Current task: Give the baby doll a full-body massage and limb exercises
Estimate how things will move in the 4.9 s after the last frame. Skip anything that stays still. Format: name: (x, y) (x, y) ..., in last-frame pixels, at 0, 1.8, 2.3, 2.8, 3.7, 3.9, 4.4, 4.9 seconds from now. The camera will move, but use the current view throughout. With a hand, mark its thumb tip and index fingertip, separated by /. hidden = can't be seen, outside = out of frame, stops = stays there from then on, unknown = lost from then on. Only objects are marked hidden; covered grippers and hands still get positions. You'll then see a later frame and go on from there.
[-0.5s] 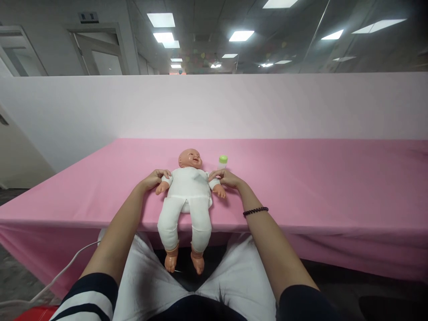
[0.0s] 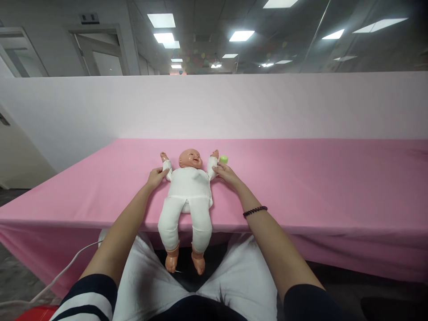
right hand: (211, 168)/(211, 165) (228, 162)/(227, 162) (228, 161)/(225, 165) unknown

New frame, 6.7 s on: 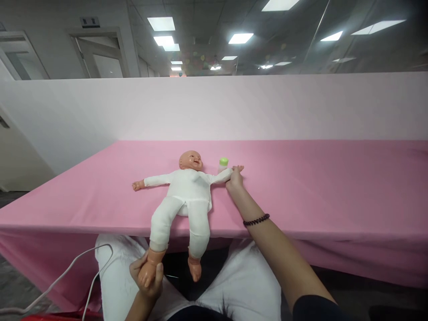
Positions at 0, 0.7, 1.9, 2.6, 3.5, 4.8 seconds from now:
left hand: (157, 258)/(146, 255) (184, 199)/(175, 201) (160, 255)/(148, 251) (180, 204)/(171, 202) (156, 256)/(145, 251) (160, 259)/(150, 254)
right hand: (233, 161)/(231, 156) (196, 183)/(192, 173) unknown

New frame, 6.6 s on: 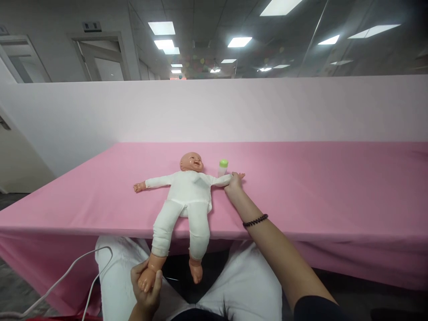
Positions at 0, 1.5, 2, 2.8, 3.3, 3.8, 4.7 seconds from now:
left hand: (155, 268)/(145, 264) (159, 261)/(148, 255) (173, 264)/(169, 259) (148, 192)/(136, 180) (149, 179)/(143, 175) (182, 175)/(184, 166) unknown

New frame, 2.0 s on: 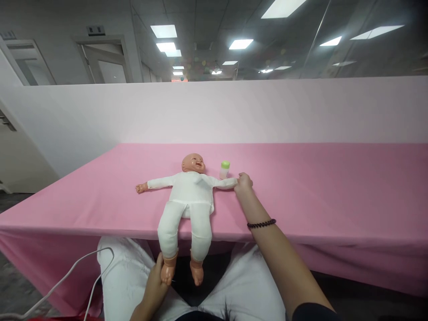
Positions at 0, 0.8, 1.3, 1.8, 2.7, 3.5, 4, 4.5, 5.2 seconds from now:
left hand: (174, 266)/(170, 260) (150, 193)/(138, 180) (151, 180)/(145, 176) (184, 176)/(185, 167) unknown
right hand: (238, 173)/(241, 171) (193, 283)/(210, 257) (200, 277)/(210, 260) (200, 219)/(202, 204) (209, 293)/(200, 282) (196, 202)/(192, 188) (221, 284)/(212, 260) (202, 304)/(196, 278) (190, 210)/(184, 196)

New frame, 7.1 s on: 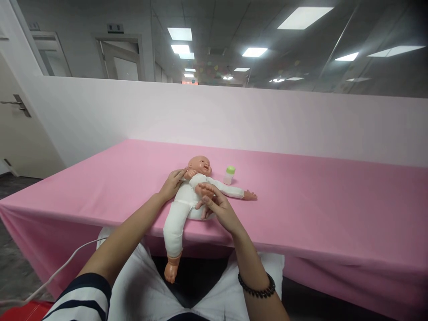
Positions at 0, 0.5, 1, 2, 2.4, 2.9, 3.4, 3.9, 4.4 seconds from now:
left hand: (184, 180)/(187, 167) (171, 167)/(167, 162) (175, 171)/(169, 162) (170, 170)/(167, 169) (171, 173)/(167, 170) (181, 181)/(189, 173) (179, 175)/(181, 166) (173, 170)/(167, 168) (181, 176)/(181, 166)
right hand: (203, 195)/(198, 185) (215, 297)/(205, 272) (210, 275)/(198, 254) (215, 289)/(202, 265) (209, 300)/(199, 282) (197, 236)/(189, 215) (196, 240)/(191, 215) (211, 295)/(202, 281) (216, 236)/(210, 212)

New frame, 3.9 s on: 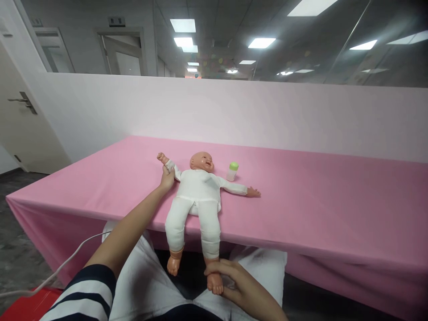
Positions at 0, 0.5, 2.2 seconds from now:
left hand: (175, 166)/(170, 164) (183, 173)/(184, 162) (165, 172)/(147, 166)
right hand: (211, 288)/(203, 274) (217, 231)/(212, 208) (212, 296)/(200, 266)

